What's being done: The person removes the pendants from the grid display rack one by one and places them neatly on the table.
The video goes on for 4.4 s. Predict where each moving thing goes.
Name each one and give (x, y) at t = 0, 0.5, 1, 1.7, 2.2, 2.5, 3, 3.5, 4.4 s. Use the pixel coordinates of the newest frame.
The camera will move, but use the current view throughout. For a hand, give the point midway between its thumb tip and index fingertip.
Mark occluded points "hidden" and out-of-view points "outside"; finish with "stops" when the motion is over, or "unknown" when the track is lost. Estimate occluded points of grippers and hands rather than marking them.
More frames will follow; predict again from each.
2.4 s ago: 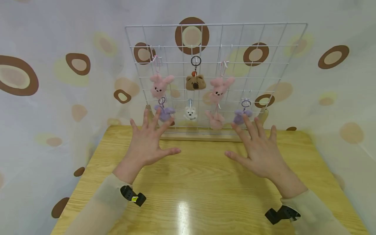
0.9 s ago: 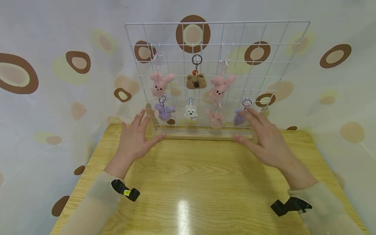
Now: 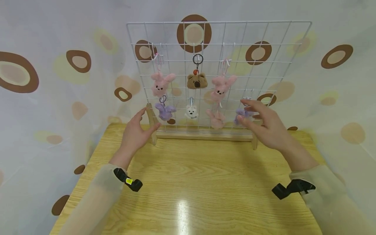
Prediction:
right hand: (242, 110) (240, 104) (239, 98) (237, 93) (234, 85) (232, 79) (229, 74) (228, 71) (228, 70)

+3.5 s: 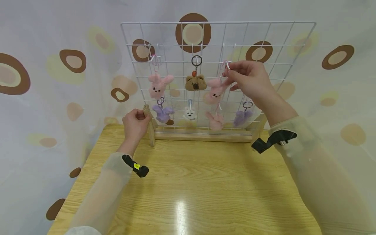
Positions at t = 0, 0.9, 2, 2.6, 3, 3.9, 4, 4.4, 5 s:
pink plush bunny keychain: (216, 91) (222, 93) (223, 94) (225, 96) (225, 97) (228, 114) (227, 116) (230, 125) (233, 134)
right hand: (228, 73) (227, 71) (230, 72) (233, 74) (233, 77) (234, 94) (234, 96) (235, 106) (239, 115)

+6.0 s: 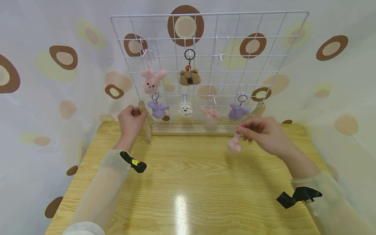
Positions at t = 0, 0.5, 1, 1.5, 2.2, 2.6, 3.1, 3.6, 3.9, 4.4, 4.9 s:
pink plush bunny keychain: (234, 144) (235, 152) (231, 156) (229, 160) (238, 160) (237, 157) (235, 155) (232, 153) (230, 153) stops
right hand: (241, 130) (241, 138) (237, 143) (234, 148) (241, 145) (241, 140) (239, 137) (236, 135) (233, 134) (231, 135) (229, 137)

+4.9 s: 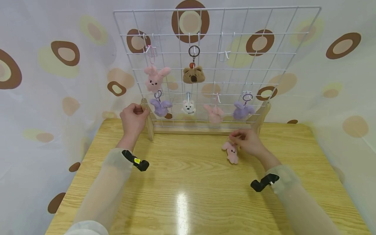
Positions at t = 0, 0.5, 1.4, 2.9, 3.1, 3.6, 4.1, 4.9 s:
right hand: (233, 137) (233, 138) (234, 134) (227, 109) (225, 103) (221, 95) (215, 84) (205, 71)

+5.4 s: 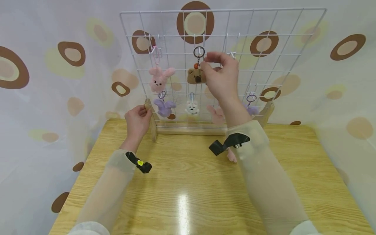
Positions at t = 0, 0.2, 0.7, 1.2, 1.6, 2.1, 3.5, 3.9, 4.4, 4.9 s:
brown plush capybara keychain: (196, 76) (196, 76) (194, 76) (193, 76) (195, 76) (195, 78) (196, 90) (199, 96) (205, 103) (209, 108)
right hand: (207, 62) (204, 62) (202, 60) (200, 60) (201, 60) (202, 60) (204, 68) (205, 75) (210, 84) (215, 90)

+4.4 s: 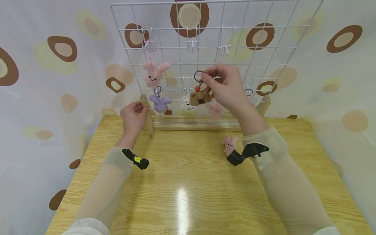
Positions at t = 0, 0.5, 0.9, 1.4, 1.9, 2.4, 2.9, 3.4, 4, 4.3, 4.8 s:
brown plush capybara keychain: (200, 98) (205, 103) (209, 107) (212, 113) (212, 122) (213, 131) (212, 139) (211, 147) (210, 152) (213, 152) (215, 150)
right hand: (205, 78) (211, 85) (215, 91) (219, 98) (218, 108) (220, 117) (219, 127) (218, 136) (217, 140) (218, 140) (220, 136)

